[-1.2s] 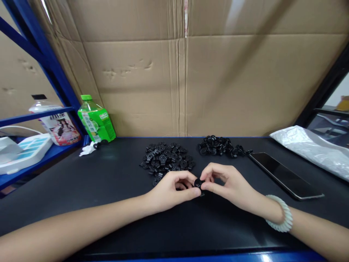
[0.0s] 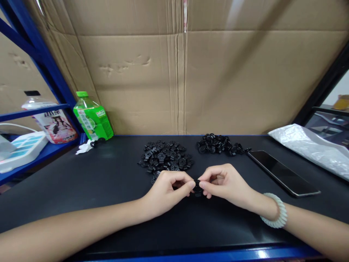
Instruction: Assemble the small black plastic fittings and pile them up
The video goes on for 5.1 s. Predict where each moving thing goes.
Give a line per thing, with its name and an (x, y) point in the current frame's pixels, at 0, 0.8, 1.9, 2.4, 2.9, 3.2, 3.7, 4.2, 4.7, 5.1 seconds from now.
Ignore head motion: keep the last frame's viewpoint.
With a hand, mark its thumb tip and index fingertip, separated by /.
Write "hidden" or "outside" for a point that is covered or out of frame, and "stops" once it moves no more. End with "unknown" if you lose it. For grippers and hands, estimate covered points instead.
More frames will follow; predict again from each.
small black plastic fitting: hidden hidden (233, 146) (227, 151) (217, 152) (200, 178) (195, 181) (196, 184) (197, 185) (197, 190)
left hand: (195, 184)/(196, 193) (179, 157)/(180, 157) (194, 196)/(204, 194) (194, 195)/(203, 195) (197, 189)/(202, 184) (200, 188)/(198, 187) (195, 179)/(191, 187) (196, 182)/(195, 189) (197, 183)/(195, 191) (199, 186)/(193, 193)
right hand: (198, 188)/(200, 188) (198, 180)/(198, 184) (237, 145)/(230, 144) (228, 147)/(228, 148) (221, 146)/(218, 144) (204, 173)/(199, 172) (197, 177)/(197, 178) (198, 180)/(199, 182) (198, 185)/(201, 184) (198, 189)/(205, 188)

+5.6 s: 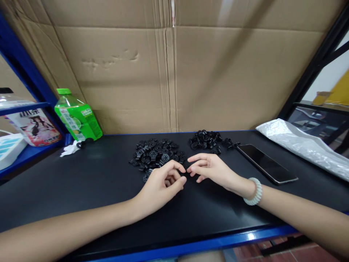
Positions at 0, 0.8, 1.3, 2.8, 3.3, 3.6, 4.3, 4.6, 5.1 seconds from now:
small black plastic fitting: hidden (214, 149) (187, 177) (188, 181) (163, 153) hidden hidden hidden hidden
small black plastic fitting: hidden hidden hidden hidden hidden hidden (214, 147) (188, 166) (189, 182)
left hand: (186, 178)/(185, 175) (185, 180)/(186, 179) (191, 185)/(189, 180) (186, 180)/(189, 179) (163, 148)/(164, 151) (166, 156)/(172, 154) (185, 197)/(195, 195) (184, 177)/(184, 163) (190, 185)/(190, 187)
right hand: (189, 169)/(187, 162) (211, 146)/(211, 147) (193, 173)/(193, 177) (188, 183)/(193, 184) (190, 177)/(193, 184) (199, 157)/(200, 165) (217, 149)/(214, 147) (196, 165)/(192, 165) (187, 188)/(190, 180)

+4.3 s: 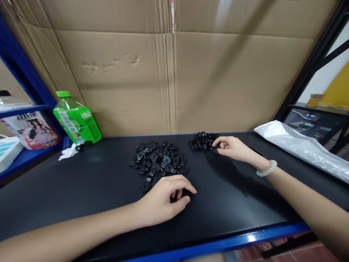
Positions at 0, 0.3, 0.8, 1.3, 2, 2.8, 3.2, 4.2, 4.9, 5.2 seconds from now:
small black plastic fitting: (215, 148) (190, 167) (191, 184) (188, 184) (187, 184) (184, 179) (152, 148) hidden hidden hidden
small black plastic fitting: hidden hidden hidden hidden hidden hidden hidden (213, 143) (212, 142) (192, 178)
left hand: (188, 199)/(197, 197) (186, 179)/(186, 165) (192, 186)/(192, 189) (188, 179)/(189, 188) (188, 179)/(187, 187) (183, 176)/(186, 176) (153, 141)/(155, 143) (192, 205)/(200, 203) (196, 197)/(200, 193) (195, 187)/(192, 187)
right hand: (217, 150)/(214, 149) (198, 167)/(194, 166) (189, 190)/(192, 182) (189, 185)/(193, 187) (187, 187)/(193, 188) (189, 188)/(191, 190) (191, 189)/(192, 197) (217, 142)/(214, 143) (213, 138)/(212, 139) (194, 173)/(193, 176)

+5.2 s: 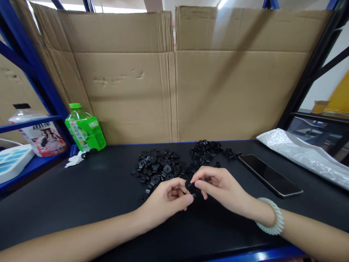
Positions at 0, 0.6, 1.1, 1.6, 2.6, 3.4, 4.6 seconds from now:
small black plastic fitting: (192, 188) (189, 199) (190, 199) (160, 156) hidden hidden hidden
small black plastic fitting: hidden hidden hidden hidden (192, 181) (190, 194) (190, 200)
left hand: (195, 198)/(192, 198) (190, 193)/(187, 207) (191, 193)/(191, 205) (160, 153)/(161, 151) (186, 179)/(188, 184) (189, 188)/(184, 200) (188, 193)/(185, 203)
right hand: (194, 183)/(193, 186) (189, 193)/(192, 197) (190, 193)/(195, 198) (202, 177)/(199, 180) (199, 182)/(199, 186) (196, 193)/(198, 186) (191, 195)/(198, 207)

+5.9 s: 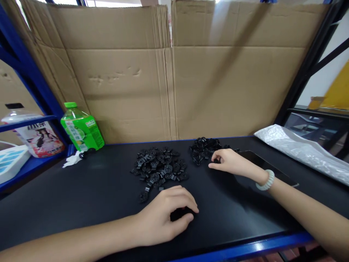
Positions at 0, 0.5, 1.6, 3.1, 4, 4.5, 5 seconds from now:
small black plastic fitting: (216, 162) (196, 169) (190, 194) (187, 190) hidden hidden hidden
small black plastic fitting: hidden hidden hidden hidden (206, 162) (195, 168) (194, 193)
left hand: (191, 216)/(202, 216) (182, 191)/(188, 188) (189, 190)/(186, 199) (186, 186)/(184, 192) (182, 204)/(190, 204) (187, 199)/(191, 195) (190, 191)/(188, 191)
right hand: (209, 165)/(212, 162) (198, 178)/(193, 164) (190, 192)/(189, 191) (189, 190)/(187, 188) (207, 165)/(198, 158) (197, 168)/(198, 166) (191, 189)/(195, 183)

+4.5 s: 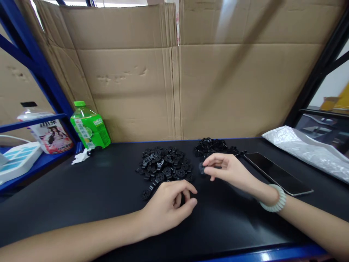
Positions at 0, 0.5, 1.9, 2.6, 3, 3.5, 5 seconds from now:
small black plastic fitting: (202, 169) (201, 195) (169, 159) hidden hidden hidden hidden
small black plastic fitting: hidden hidden hidden hidden (204, 170) (198, 189) (165, 155)
left hand: (194, 200)/(197, 196) (197, 192)/(194, 192) (169, 156)/(171, 156) (192, 211)/(209, 218) (195, 203)/(200, 198) (201, 200)/(196, 192) (166, 151)/(168, 153)
right hand: (204, 169)/(205, 167) (199, 191)/(202, 184) (199, 184)/(196, 193) (209, 166)/(202, 158) (206, 165)/(200, 166) (197, 185)/(197, 186) (200, 177)/(203, 189)

